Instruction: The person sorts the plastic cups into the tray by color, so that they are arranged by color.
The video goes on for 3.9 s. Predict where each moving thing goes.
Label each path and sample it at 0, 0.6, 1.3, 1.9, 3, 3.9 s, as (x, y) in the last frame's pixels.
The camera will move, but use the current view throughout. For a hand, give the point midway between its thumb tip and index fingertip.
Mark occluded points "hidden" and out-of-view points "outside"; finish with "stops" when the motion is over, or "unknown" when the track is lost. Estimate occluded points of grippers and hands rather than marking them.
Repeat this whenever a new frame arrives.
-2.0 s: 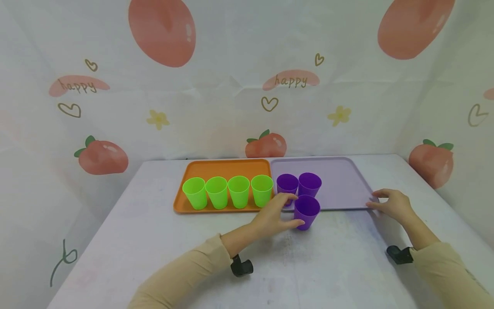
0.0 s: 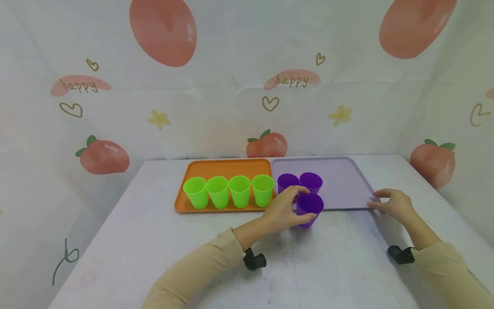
purple plastic cup: (309, 210) (317, 204) (329, 195) (335, 190) stops
left hand: (311, 206) (319, 200) (330, 192) (337, 188) (336, 185) (334, 185)

